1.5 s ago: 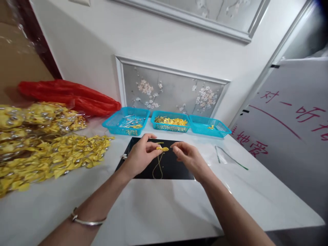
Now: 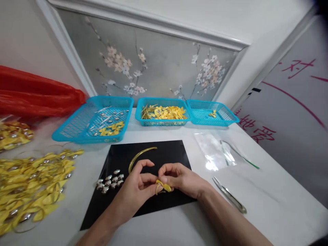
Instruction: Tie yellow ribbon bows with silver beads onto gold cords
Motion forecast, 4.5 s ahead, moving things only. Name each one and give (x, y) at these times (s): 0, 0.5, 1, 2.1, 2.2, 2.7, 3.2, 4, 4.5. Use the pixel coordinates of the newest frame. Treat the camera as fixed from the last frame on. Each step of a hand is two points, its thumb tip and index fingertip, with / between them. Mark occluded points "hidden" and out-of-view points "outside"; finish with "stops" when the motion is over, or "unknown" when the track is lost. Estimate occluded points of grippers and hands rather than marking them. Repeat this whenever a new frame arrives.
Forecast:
yellow ribbon bow with silver bead and cord loop: (163, 186) (166, 187) (168, 191) (162, 197) (162, 198) (164, 198) (163, 199) (160, 195) (159, 199)
left hand: (162, 183)/(153, 167) (166, 191)/(162, 176) (167, 196)/(168, 193) (163, 205)/(164, 191) (163, 204)/(165, 194) (165, 203)/(164, 187) (166, 207)/(166, 197) (165, 198)/(161, 189) (157, 186)/(156, 182)
right hand: (158, 179)/(160, 181) (167, 155)/(164, 155) (191, 139)/(187, 137) (164, 178)/(163, 180) (163, 188)/(161, 190) (159, 200)/(168, 195) (162, 189)/(166, 192) (160, 201)/(168, 198) (159, 202)/(168, 200)

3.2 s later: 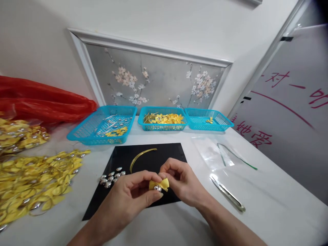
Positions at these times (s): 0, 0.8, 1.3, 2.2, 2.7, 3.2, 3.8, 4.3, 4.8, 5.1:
yellow ribbon bow with silver bead and cord loop: (159, 186) (156, 179) (155, 182) (155, 190) (152, 186) (167, 172) (169, 163) (157, 171) (162, 172) (168, 169)
bunch of gold ties: (139, 154) (139, 154) (139, 154) (139, 154) (139, 154) (140, 151) (144, 160) (149, 158) stops
single gold tie: hidden hidden hidden hidden hidden hidden hidden (151, 144) (167, 159) (170, 160)
left hand: (162, 192)/(162, 184) (160, 182)/(158, 176) (154, 171)/(153, 170) (163, 178)/(159, 172) (133, 156)/(131, 153) (139, 155)/(137, 149) (139, 153)/(138, 148) (144, 146)/(143, 145) (165, 168)/(161, 175) (170, 172)/(171, 167)
right hand: (159, 177)/(163, 180) (155, 179)/(163, 184) (154, 179)/(163, 186) (156, 181)/(159, 188) (156, 179)/(157, 184) (163, 163)/(162, 163) (180, 148)/(180, 146) (158, 171)/(159, 169) (174, 149)/(167, 149) (174, 151)/(168, 153)

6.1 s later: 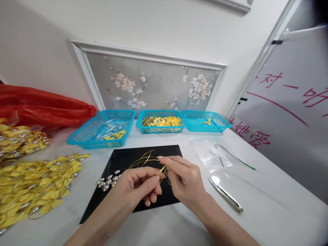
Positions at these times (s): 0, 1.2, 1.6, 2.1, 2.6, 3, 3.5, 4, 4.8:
yellow ribbon bow with silver bead and cord loop: (164, 175) (161, 176) (158, 176) (158, 174) (158, 175) (154, 176) (152, 176) (152, 176) (159, 169)
single gold tie: (162, 169) (161, 172) (158, 175) (160, 182) (159, 182) (149, 183) (148, 182) (150, 179) (157, 183)
left hand: (165, 176)/(160, 192) (167, 180)/(160, 189) (163, 178)/(160, 184) (160, 173)/(159, 170) (156, 173)/(161, 177) (151, 174)/(151, 179) (154, 174)/(152, 179) (155, 174)/(154, 176) (161, 174)/(159, 184)
right hand: (171, 167)/(156, 159) (168, 169)/(153, 163) (164, 169)/(152, 174) (168, 170)/(160, 175) (166, 172)/(159, 176) (162, 167)/(165, 168) (154, 172)/(158, 174) (160, 172)/(158, 178) (162, 165)/(162, 171)

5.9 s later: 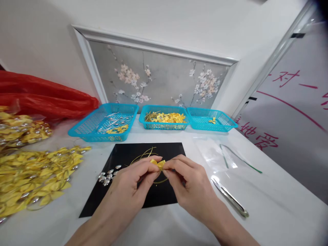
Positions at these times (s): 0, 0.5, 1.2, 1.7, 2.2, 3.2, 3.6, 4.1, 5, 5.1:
yellow ribbon bow with silver bead and cord loop: (158, 165) (160, 167) (162, 169) (163, 172) (163, 170) (162, 173) (164, 170) (163, 171) stops
single gold tie: (160, 182) (162, 184) (167, 183) (165, 181) (166, 186) (165, 182) (165, 186) (166, 185) (165, 182) (164, 182)
left hand: (157, 170)/(164, 176) (158, 163)/(160, 165) (166, 172)/(167, 168) (162, 168)/(165, 170) (165, 171)/(168, 168) (160, 167)/(165, 171) (162, 172)/(166, 170) (161, 174)/(168, 170) (159, 168)/(164, 172) (160, 168)/(164, 171)
right hand: (167, 170)/(159, 173) (171, 167)/(165, 175) (173, 168)/(167, 175) (173, 169)/(167, 178) (174, 169)/(168, 177) (173, 169)/(168, 179) (173, 169)/(168, 176) (173, 171)/(171, 179) (172, 169)/(167, 178) (172, 169)/(167, 178)

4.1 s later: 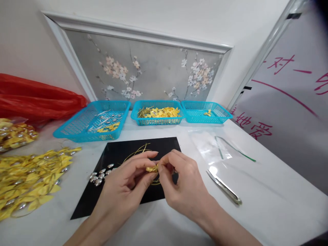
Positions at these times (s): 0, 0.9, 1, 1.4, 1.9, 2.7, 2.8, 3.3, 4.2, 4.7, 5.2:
single gold tie: (156, 183) (155, 180) (154, 181) (152, 182) (155, 180) (154, 179) (153, 179) (152, 179) (152, 179) (155, 172) (144, 187)
left hand: (152, 172)/(158, 167) (149, 166)/(154, 170) (150, 166)/(154, 169) (152, 165)/(153, 164) (153, 170)/(157, 165) (150, 167)/(154, 171) (150, 166)/(154, 171) (151, 167)/(153, 170) (148, 161)/(142, 159) (151, 163)/(142, 160) (148, 158)/(138, 155)
right hand: (163, 169)/(161, 177) (162, 167)/(157, 176) (162, 167)/(157, 176) (162, 167)/(158, 176) (163, 166)/(160, 174) (161, 167)/(156, 175) (162, 167)/(156, 175) (161, 166)/(155, 174) (162, 154)/(164, 166) (132, 201)/(121, 203) (171, 195)/(154, 187)

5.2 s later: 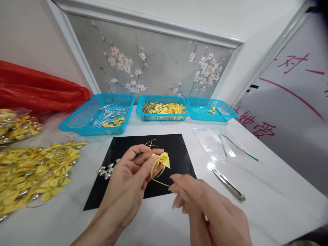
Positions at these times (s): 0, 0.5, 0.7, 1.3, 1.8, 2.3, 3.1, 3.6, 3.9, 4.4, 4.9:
yellow ribbon bow with silver bead and cord loop: (161, 160) (160, 159) (161, 159) (162, 160) (163, 160) (163, 162) (162, 164) (162, 164) (162, 164) (165, 164) (167, 163)
single gold tie: (160, 182) (160, 177) (161, 177) (162, 177) (164, 177) (166, 175) (166, 174) (166, 175) (165, 176) (169, 176) (168, 174)
left hand: (162, 154)/(150, 151) (160, 153)/(150, 155) (160, 154)/(152, 156) (161, 155)/(153, 157) (165, 159)/(157, 161) (165, 157)/(159, 161) (167, 161)/(162, 164) (166, 159)/(161, 163) (166, 158)/(162, 162) (168, 161)/(165, 160) (165, 167)/(166, 165)
right hand: (186, 190)/(171, 182) (176, 173)/(164, 177) (175, 170)/(166, 178) (175, 169)/(167, 178) (176, 167)/(167, 173) (177, 165)/(164, 165) (179, 165)/(165, 169) (175, 164)/(165, 170) stops

